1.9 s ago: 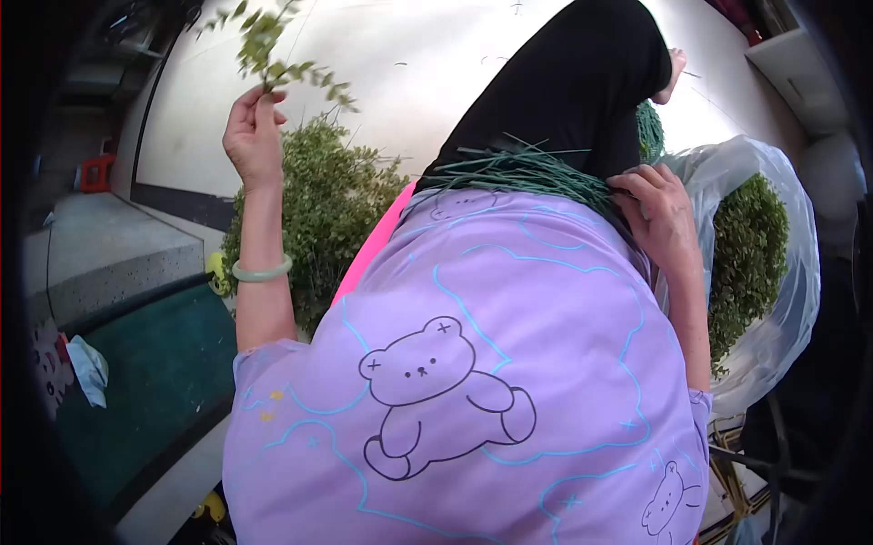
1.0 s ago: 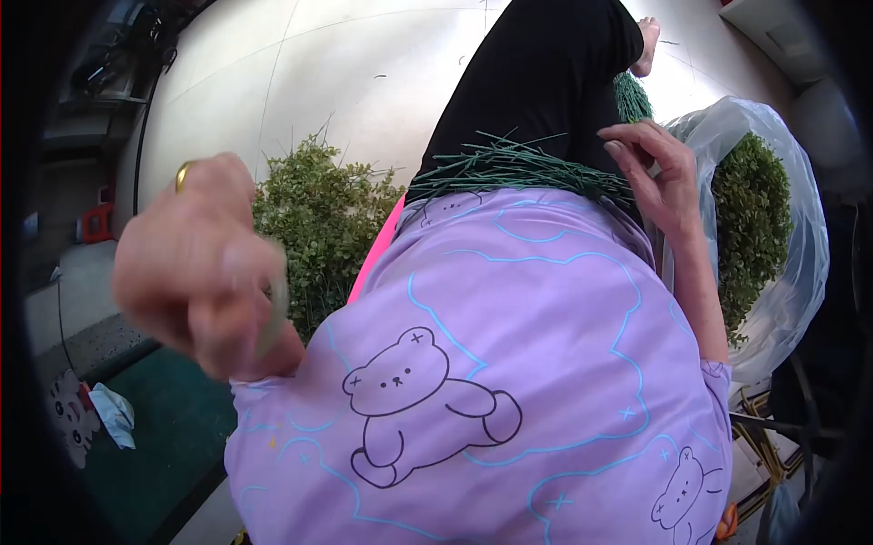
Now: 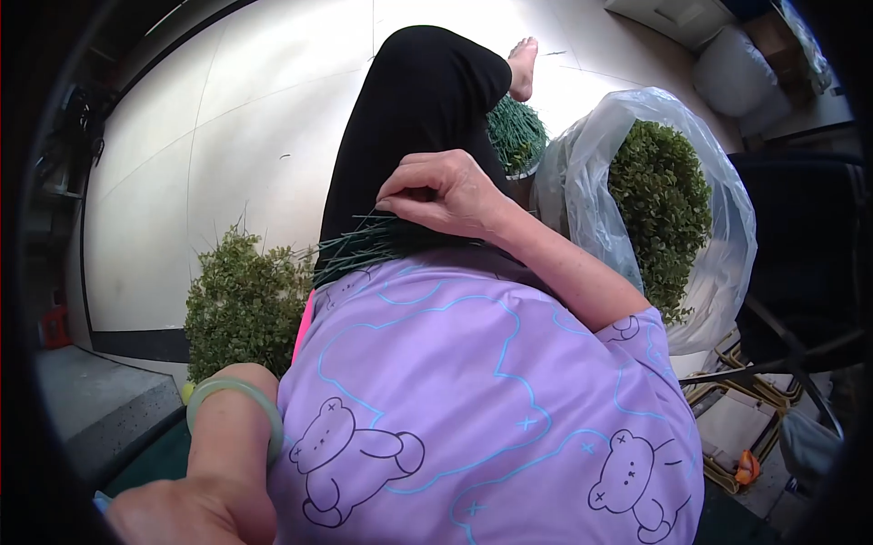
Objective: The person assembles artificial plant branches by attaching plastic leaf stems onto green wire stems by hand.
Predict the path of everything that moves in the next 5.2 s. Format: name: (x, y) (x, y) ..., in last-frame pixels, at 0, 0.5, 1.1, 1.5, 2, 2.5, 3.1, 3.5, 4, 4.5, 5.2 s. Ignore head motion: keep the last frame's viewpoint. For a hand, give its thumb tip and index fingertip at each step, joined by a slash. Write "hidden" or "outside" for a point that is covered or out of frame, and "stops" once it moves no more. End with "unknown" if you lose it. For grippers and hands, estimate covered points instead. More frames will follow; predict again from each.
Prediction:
green wire stem: (389, 215) (325, 150) (400, 167) (460, 183) (455, 181) (423, 192) (413, 225) (506, 255) (503, 246) (501, 246) (316, 234)
plastic leaf sprig: hidden hidden hidden hidden (585, 165) (534, 161) (569, 246) (566, 250) (567, 259) (563, 258) (551, 262)
right hand: (391, 205)/(392, 201) (450, 142)/(437, 138) (648, 231)/(656, 219) (700, 223)/(712, 206) (588, 202)/(614, 145) (551, 182)/(595, 119) (531, 238)/(540, 225) (539, 250)/(536, 235) (530, 248)/(527, 230) (524, 244)/(521, 229) (511, 249)/(509, 239)

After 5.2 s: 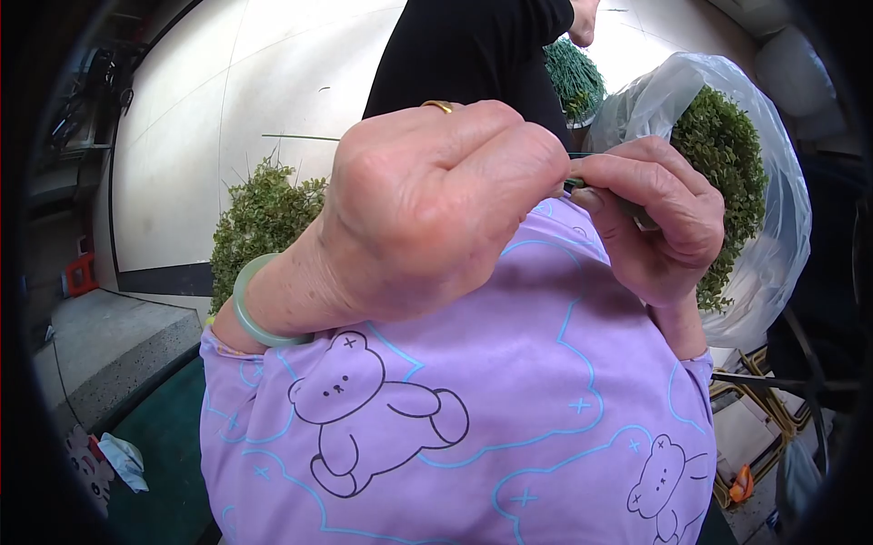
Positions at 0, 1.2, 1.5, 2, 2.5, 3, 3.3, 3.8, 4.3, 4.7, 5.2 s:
green wire stem: (331, 139) (511, 88) (522, 95) (471, 127) (453, 107) (463, 124) (462, 102) (501, 87) (518, 62) (530, 78) (500, 82)
plastic leaf sprig: (628, 207) outside outside outside outside (537, 5) outside (589, 10) outside outside outside
plastic leaf sprig: hidden hidden (760, 135) (581, 160) (577, 125) hidden hidden hidden hidden hidden hidden
plastic leaf sprig: hidden hidden hidden hidden hidden hidden hidden (719, 204) (741, 198) (576, 156) (643, 209)
left hand: (514, 170)/(528, 163) (515, 37)/(565, 55) (558, 22)/(594, 73) (478, 9)/(577, 99) (534, 116)/(545, 94) (472, 50)/(519, 96) (474, 68)/(509, 78) (497, 92)/(529, 101) (528, 74)/(554, 81) (583, 109)/(578, 82) (504, 36)/(553, 53)
right hand: (578, 184)/(581, 168) (735, 186)/(735, 184) (754, 198)/(749, 188) (612, 185)/(610, 183) (604, 203)/(604, 174) (524, 187)/(512, 181) (716, 154)/(710, 147) (717, 214)/(723, 203) (803, 201)/(801, 172) (625, 103)/(614, 49) (641, 133)/(642, 111)

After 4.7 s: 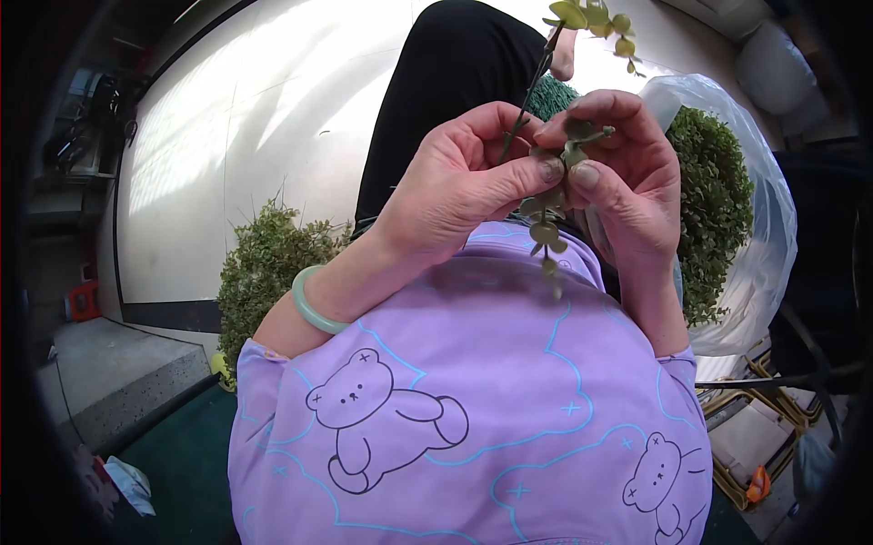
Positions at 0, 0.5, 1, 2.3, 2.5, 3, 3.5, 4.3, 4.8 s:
green wire stem: (510, 140) (486, 146) (491, 148) (570, 179) (569, 177) (565, 176) stops
plastic leaf sprig: (600, 19) (546, 25) (641, 39) (711, 132) (710, 125) (704, 129) (694, 123) (696, 133) (693, 139)
plastic leaf sprig: (550, 204) (604, 244) (602, 242) (595, 255) (593, 252) (589, 253) stops
left hand: (554, 163)/(550, 138) (486, 107)/(529, 115) (483, 116)/(524, 136) (557, 190)/(553, 165) (555, 188)/(551, 164) (543, 187)/(539, 164) stops
right hand: (586, 157)/(577, 110) (600, 181)/(599, 163) (582, 195)/(597, 173) (590, 195)/(590, 171) (584, 194)/(584, 173) (583, 194)/(583, 172) (575, 193)/(577, 171) stops

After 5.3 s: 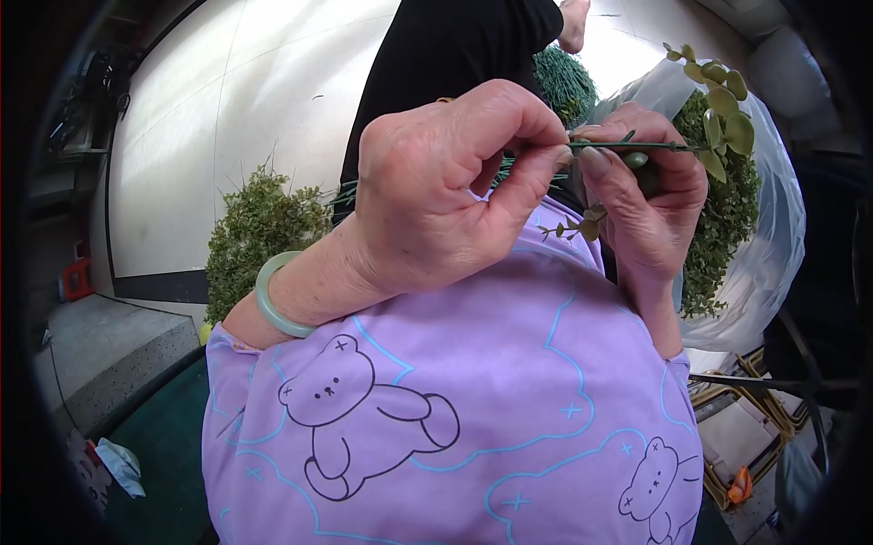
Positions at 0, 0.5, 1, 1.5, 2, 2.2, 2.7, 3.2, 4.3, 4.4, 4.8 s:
green wire stem: (569, 144) (573, 163) (574, 177) (568, 141) (577, 152) (531, 119) (534, 103) (520, 38) (446, 97) (456, 107) (461, 100)
plastic leaf sprig: (723, 102) (724, 145) (723, 154) (714, 155) (723, 113) (661, 34) outside outside outside outside outside
plastic leaf sprig: (592, 221) (609, 234) (603, 244) (601, 223) (629, 194) (600, 208) outside outside outside (529, 5) (594, 25)
plastic leaf sprig: hidden hidden hidden hidden hidden hidden (750, 208) (667, 178) (630, 117) (628, 116) (588, 149)
left hand: (532, 151)/(541, 133) (548, 166)/(549, 154) (543, 173)/(555, 171) (545, 138)/(553, 131) (564, 156)/(564, 146) (537, 83)/(570, 120) (517, 51)/(591, 71) (511, 34)/(544, 8) (505, 84)/(551, 78) (554, 125)/(565, 96) (563, 116)/(564, 107)
right hand: (588, 161)/(599, 140) (587, 177)/(601, 159) (582, 185)/(592, 170) (588, 155)/(599, 135) (581, 177)/(583, 144) (702, 132)/(695, 111) (753, 205)/(747, 212) (720, 160)/(719, 97) (686, 115)/(696, 64) (682, 112)/(690, 62) (626, 158)/(648, 108)

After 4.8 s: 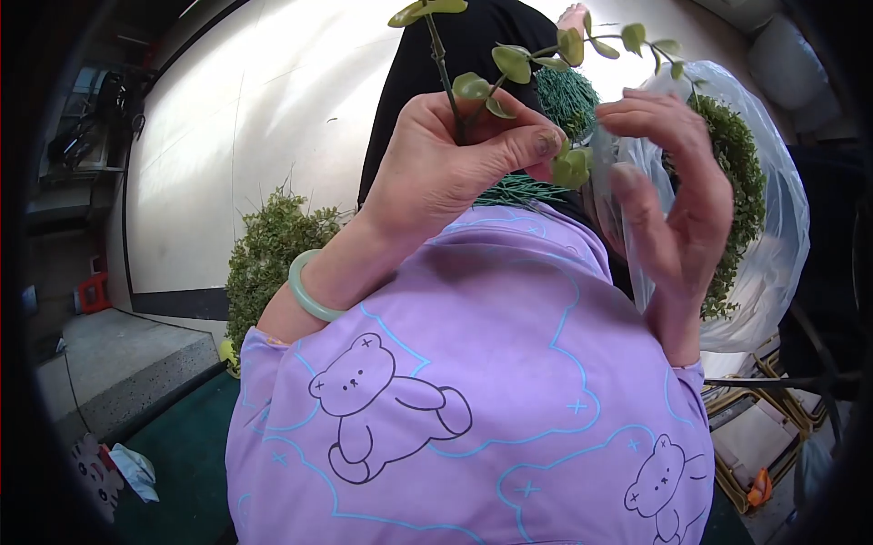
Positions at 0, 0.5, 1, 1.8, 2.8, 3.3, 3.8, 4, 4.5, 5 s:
green wire stem: (458, 128) (463, 105) (466, 128) (564, 117) (591, 143) (590, 158) (584, 151) (592, 143) (607, 135) (617, 143)
plastic leaf sprig: (428, 8) (456, 17) (458, 1) (732, 77) (710, 179) (716, 206) (712, 203) (700, 193) (702, 171) (697, 159)
plastic leaf sprig: (570, 49) (570, 79) (521, 40) (491, 29) (564, 77) (551, 94) (552, 97) (546, 97) (553, 115) (501, 97)
plastic leaf sprig: (573, 163) (529, 184) (644, 181) (652, 180) (637, 200) (646, 197) (639, 205) (628, 212) (634, 206) (639, 179)
left hand: (548, 136)/(550, 127) (533, 112)/(530, 113) (447, 67)/(525, 83) (533, 122)/(553, 110) (575, 167)/(582, 131) (577, 167)/(584, 148) (564, 165)/(571, 141) (558, 164)/(565, 137) (558, 162)/(560, 131) (556, 175)/(549, 129)
right hand: (608, 169)/(623, 120) (534, 141)/(515, 123) (605, 166)/(618, 145) (609, 162)/(615, 141) (593, 170)/(592, 149) (608, 183)/(603, 161) (598, 181)/(597, 164) (589, 175)/(597, 156) (590, 175)/(599, 155) (594, 169)/(612, 146)

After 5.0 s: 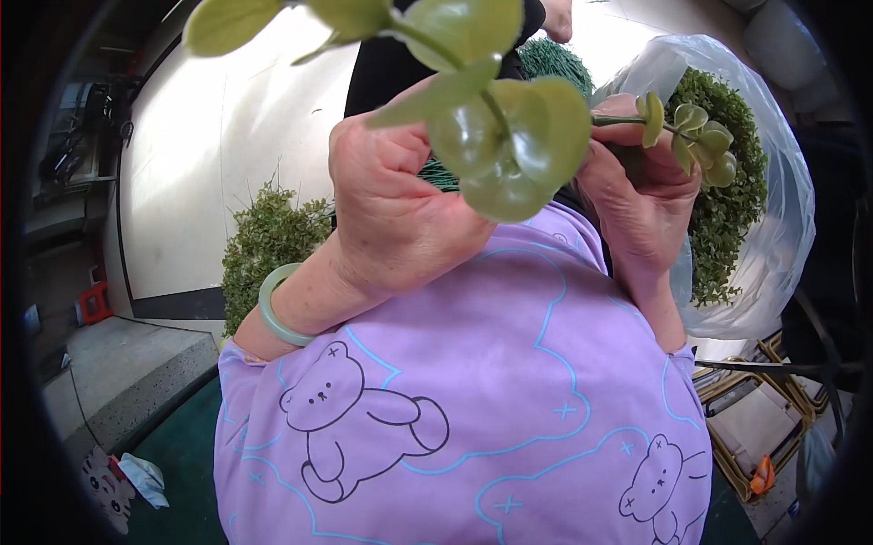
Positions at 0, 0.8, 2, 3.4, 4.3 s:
green wire stem: (600, 120) (562, 125) (554, 129) (544, 169) (536, 179)
plastic leaf sprig: (698, 139) (724, 185) (709, 171) (694, 152) (690, 167)
plastic leaf sprig: (457, 75) (382, 150) (404, 163) (566, 312) (546, 343)
plastic leaf sprig: (629, 162) (635, 175) (627, 175) (617, 192) (589, 189)
left hand: (528, 161)/(517, 107) (536, 161)/(523, 105) (534, 168)/(526, 122) (540, 172)/(526, 180) (512, 178)/(519, 191)
right hand: (574, 152)/(595, 124) (576, 145)/(589, 128) (563, 159)/(589, 132) (559, 188)/(581, 160) (557, 192)/(547, 146)

